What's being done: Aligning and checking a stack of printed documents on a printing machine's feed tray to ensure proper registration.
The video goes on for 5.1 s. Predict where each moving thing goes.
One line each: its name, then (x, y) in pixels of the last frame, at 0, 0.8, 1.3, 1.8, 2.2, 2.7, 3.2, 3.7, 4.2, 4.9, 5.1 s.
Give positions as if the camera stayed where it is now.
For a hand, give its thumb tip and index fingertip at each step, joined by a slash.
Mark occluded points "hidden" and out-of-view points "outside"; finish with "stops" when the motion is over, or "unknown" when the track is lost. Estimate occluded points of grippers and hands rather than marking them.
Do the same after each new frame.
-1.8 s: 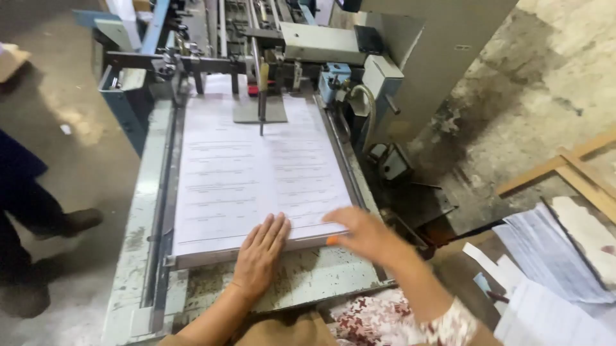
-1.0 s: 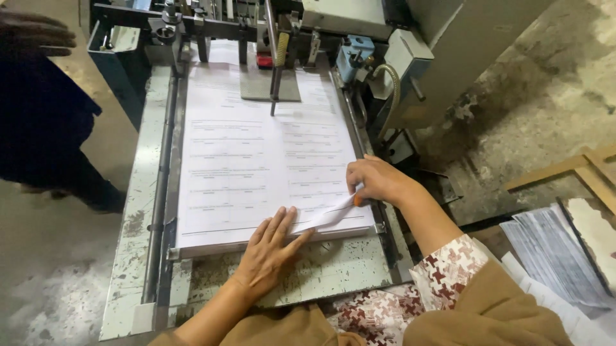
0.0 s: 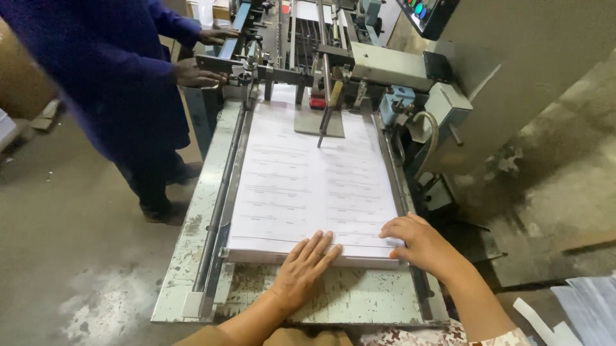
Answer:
left hand: (298, 274)/(340, 246) (296, 271)/(340, 245) (301, 271)/(340, 246) (313, 272)/(345, 248) (328, 269)/(346, 252) (324, 270)/(342, 245) (327, 275)/(348, 253) (326, 274)/(340, 253) (312, 271)/(343, 248) (326, 275)/(347, 255) (320, 271)/(345, 253)
right hand: (390, 256)/(381, 241) (393, 252)/(380, 234) (396, 254)/(383, 234) (400, 254)/(394, 235) (393, 239)/(395, 234) (401, 253)/(390, 232) (390, 239)/(394, 232) (393, 242)/(394, 233) (401, 253)/(394, 237) (394, 243)/(396, 234) (394, 240)/(395, 234)

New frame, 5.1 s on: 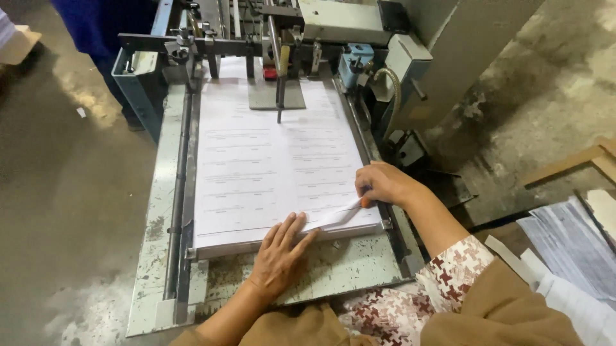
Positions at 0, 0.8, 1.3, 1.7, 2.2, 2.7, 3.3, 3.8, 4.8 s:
left hand: (295, 251)/(316, 229) (299, 251)/(314, 226) (283, 250)/(311, 227) (299, 249)/(313, 225) (309, 253)/(317, 229) (310, 253)/(318, 230) (306, 251)/(313, 226) stops
right hand: (365, 207)/(365, 201) (367, 215)/(366, 199) (366, 208)/(365, 199) (372, 220)/(360, 200) (363, 208)/(364, 199) (362, 202)/(364, 202) (371, 217)/(359, 199) (363, 206)/(364, 201) (362, 208)/(364, 201)

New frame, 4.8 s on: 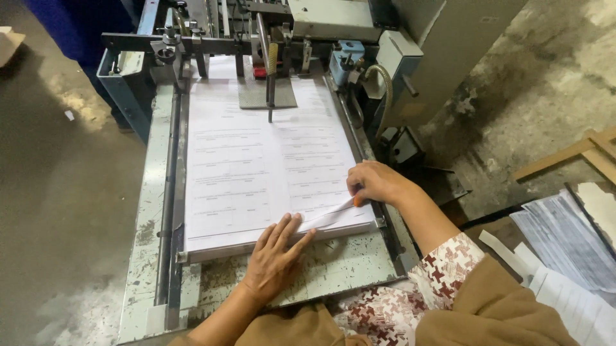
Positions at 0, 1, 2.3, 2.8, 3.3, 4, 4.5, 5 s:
left hand: (298, 253)/(313, 229) (299, 253)/(314, 230) (282, 249)/(308, 225) (303, 253)/(313, 230) (296, 250)/(307, 225) (293, 251)/(311, 228) (303, 254)/(315, 229) (297, 253)/(312, 228)
right hand: (356, 207)/(358, 200) (359, 208)/(358, 199) (360, 211)/(355, 198) (356, 210)/(356, 198) (364, 219)/(350, 198) (367, 214)/(355, 200) (356, 210)/(359, 200) (365, 217)/(354, 200)

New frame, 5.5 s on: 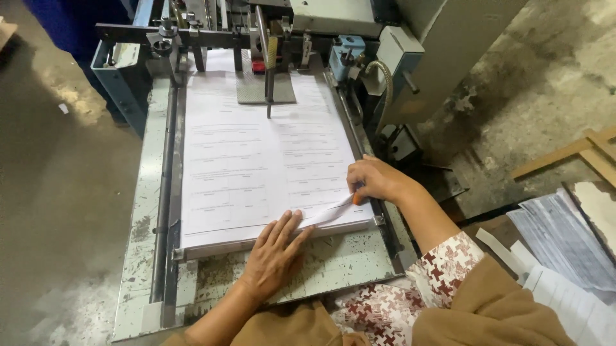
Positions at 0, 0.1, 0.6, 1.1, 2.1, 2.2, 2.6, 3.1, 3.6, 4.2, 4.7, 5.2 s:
left hand: (302, 252)/(310, 226) (289, 250)/(310, 226) (301, 252)/(314, 228) (298, 251)/(312, 226) (301, 253)/(315, 228) (302, 254)/(316, 228) (298, 252)/(313, 226) stops
right hand: (355, 206)/(357, 198) (357, 204)/(357, 198) (359, 212)/(357, 198) (363, 217)/(350, 197) (360, 213)/(356, 196) (355, 207)/(356, 196) (362, 218)/(350, 198) (357, 207)/(357, 197) (358, 213)/(355, 196) (365, 218)/(352, 196) (359, 212)/(352, 197) (354, 207)/(354, 196)

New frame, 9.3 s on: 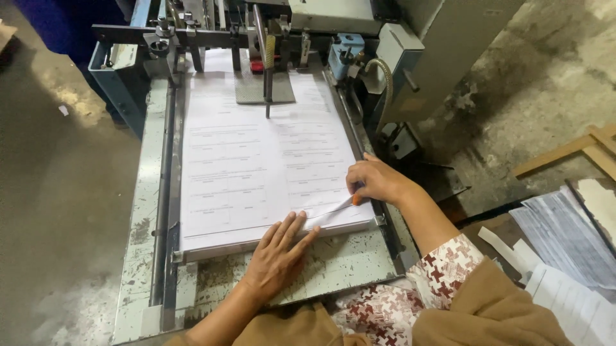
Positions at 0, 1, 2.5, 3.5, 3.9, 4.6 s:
left hand: (301, 253)/(317, 228) (301, 253)/(318, 227) (286, 253)/(318, 227) stops
right hand: (353, 205)/(357, 197) (364, 219)/(351, 197) (366, 217)/(355, 197) (355, 206)/(358, 196) (365, 217)/(356, 196) (364, 217)/(353, 197)

